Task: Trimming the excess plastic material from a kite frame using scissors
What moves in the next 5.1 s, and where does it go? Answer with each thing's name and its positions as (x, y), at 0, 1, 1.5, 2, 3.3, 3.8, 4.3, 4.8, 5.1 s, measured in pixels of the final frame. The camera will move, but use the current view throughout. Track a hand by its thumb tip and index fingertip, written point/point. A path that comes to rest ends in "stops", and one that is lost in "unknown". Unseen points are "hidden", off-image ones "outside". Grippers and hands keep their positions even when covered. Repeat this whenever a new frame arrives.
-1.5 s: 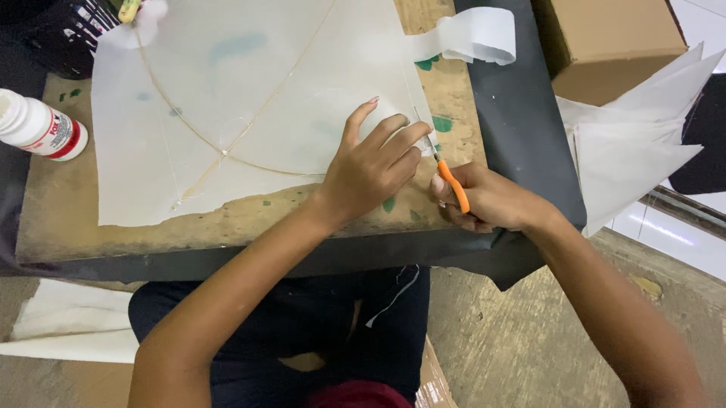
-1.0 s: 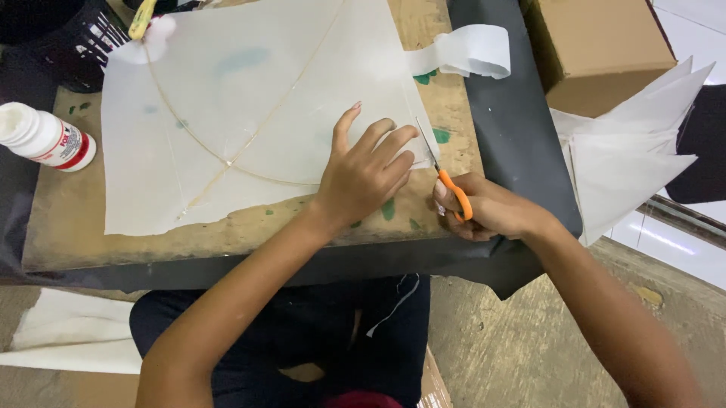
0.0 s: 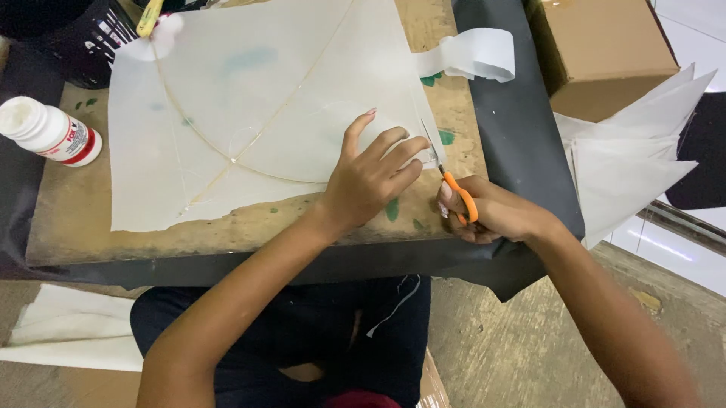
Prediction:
left hand: (417, 155)/(410, 170) (420, 160)/(405, 150) (409, 158)/(398, 154) (414, 166)/(399, 165) (417, 164)/(400, 167) (440, 139)/(438, 142) (436, 154)/(431, 157) (440, 143)/(434, 145) (446, 144)/(439, 147)
right hand: (435, 185)/(456, 226) (429, 190)/(454, 229) (427, 191)/(452, 233) (430, 186)/(450, 228) (432, 188)/(449, 226) (423, 194)/(454, 218) (424, 198)/(448, 229) (430, 194)/(448, 225) (429, 194)/(458, 223)

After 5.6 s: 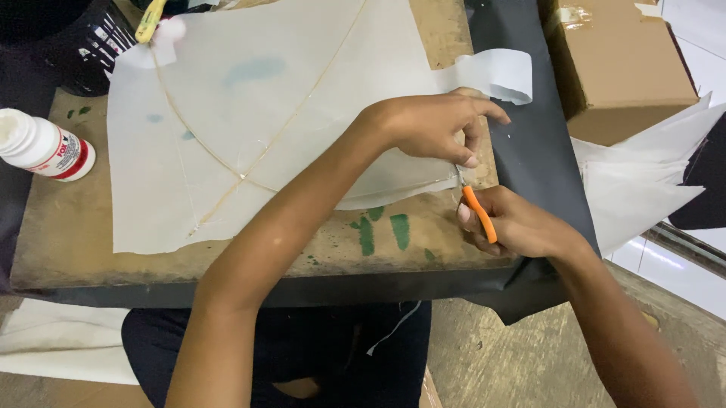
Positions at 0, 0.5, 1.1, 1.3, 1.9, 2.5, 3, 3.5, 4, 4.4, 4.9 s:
orange-handled scissors: (466, 189) (468, 186) (467, 181) (467, 180) (468, 175) (470, 168) (465, 169) (462, 162) stops
left hand: (468, 164)/(461, 165) (475, 168)/(469, 167) (478, 162)/(476, 165) (481, 157)/(478, 156) (492, 134)/(471, 142) (496, 129)/(482, 135) (493, 126)/(479, 136) (497, 119)/(478, 132) (494, 117)/(475, 128) (493, 112)/(479, 124) (497, 111)/(481, 121)
right hand: (449, 213)/(482, 245) (454, 213)/(480, 235) (449, 206)/(479, 232) (448, 204)/(479, 229) (477, 217)/(487, 212) (469, 206)/(487, 204) (449, 194)/(484, 212) (444, 180)/(478, 200) (442, 181)/(474, 202) (439, 173)/(477, 207) (443, 171)/(472, 200)

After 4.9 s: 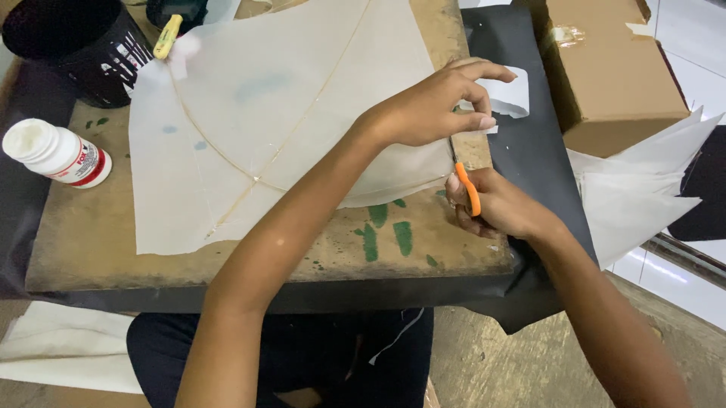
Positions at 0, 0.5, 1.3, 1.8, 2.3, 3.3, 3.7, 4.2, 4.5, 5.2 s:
orange-handled scissors: (458, 167) (458, 167) (460, 158) (456, 160) (457, 158) (459, 151) stops
left hand: (493, 122)/(479, 132) (494, 119)/(478, 130) (502, 121)/(484, 136) (499, 120)/(482, 135) (500, 118)/(483, 133) (504, 111)/(497, 125) (500, 107)/(493, 119) (497, 98)/(492, 111) stops
right hand: (442, 179)/(471, 207) (462, 206)/(469, 205) (444, 171)/(477, 191) (438, 176)/(477, 212) (437, 171)/(479, 210) (442, 165)/(476, 189) (440, 159)/(474, 184) (440, 157)/(476, 182) (436, 153)/(470, 188) (440, 159)/(467, 183)

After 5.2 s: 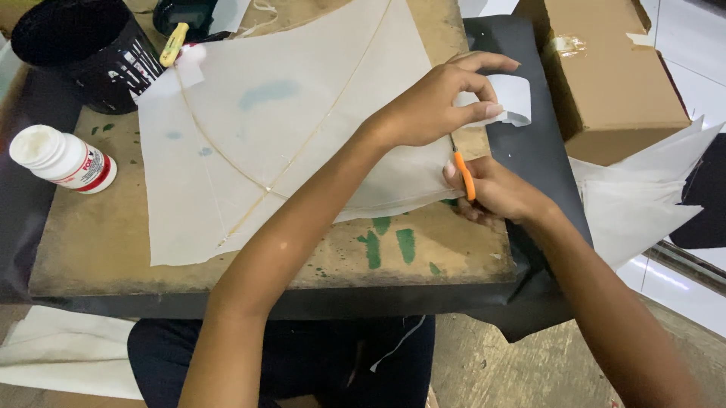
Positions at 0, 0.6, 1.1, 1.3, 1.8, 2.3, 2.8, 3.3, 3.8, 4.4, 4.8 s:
orange-handled scissors: (457, 155) (459, 147) (457, 150) (460, 146) (457, 140) (457, 144) (455, 182) (471, 194) (451, 167) stops
left hand: (499, 109)/(496, 119) (500, 104)/(495, 116) (499, 102)/(495, 115) (503, 104)/(500, 117) (501, 104)/(495, 117) (502, 102)/(498, 114) (488, 103)/(478, 115) (506, 129)/(492, 143) (496, 93)/(483, 108) (491, 73)/(481, 90) (490, 63)/(486, 78)
right hand: (441, 167)/(468, 191) (440, 158)/(476, 190) (440, 166)/(476, 201) (444, 158)/(473, 190) (436, 154)/(476, 183) (438, 165)/(480, 184) (441, 197)/(475, 222) (453, 219)/(496, 242) (437, 184)/(476, 211) (438, 185)/(468, 210) (435, 188)/(469, 208)

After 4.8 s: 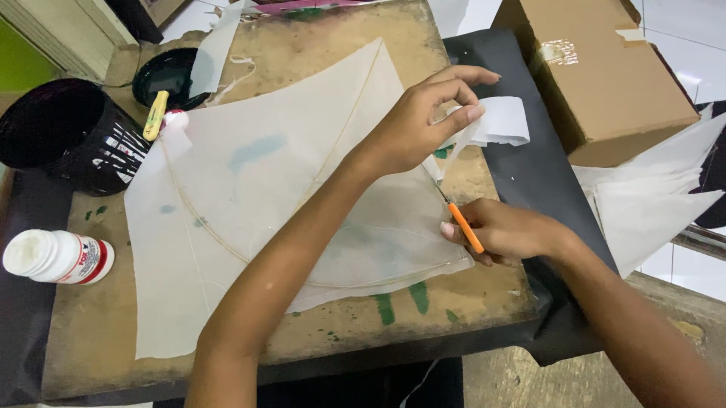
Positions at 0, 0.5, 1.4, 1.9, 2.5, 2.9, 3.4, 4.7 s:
orange-handled scissors: (451, 206) (453, 196) (448, 190) (448, 187) (446, 184) (445, 184) (441, 172) (443, 167)
right hand: (439, 231)/(477, 246) (438, 215)/(477, 227) (434, 206)/(473, 218) (434, 206)/(469, 222) (428, 202)/(471, 213) (430, 206)/(472, 218) (426, 190)/(468, 200) (428, 182)/(469, 193)

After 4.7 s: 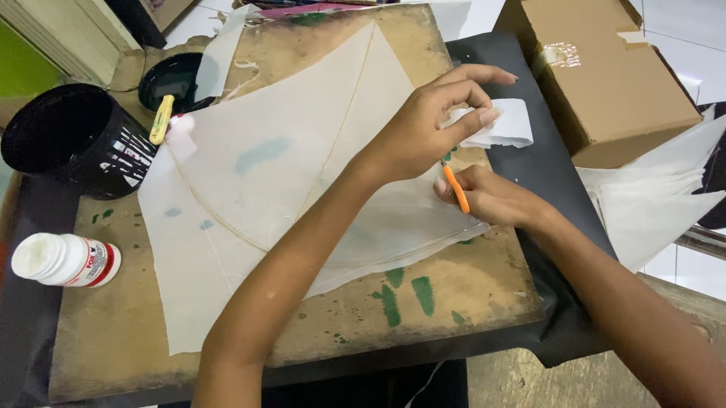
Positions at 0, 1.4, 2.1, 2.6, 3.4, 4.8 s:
orange-handled scissors: (446, 169) (449, 165) (457, 175) (485, 207) (529, 170) (489, 142)
white plastic kite with bamboo frame: (304, 194) (307, 192) (307, 196) (305, 196) (306, 201) (294, 211)
left hand: (491, 112)/(487, 128) (491, 111)/(485, 130) (483, 102)/(484, 109) (401, 238)/(394, 181) (346, 275)/(358, 257) (412, 229)/(418, 199)
right hand: (432, 184)/(472, 194) (434, 183)/(480, 189) (446, 190)/(479, 209) (475, 219)/(498, 269) (519, 186)/(491, 203) (517, 153)/(435, 174)

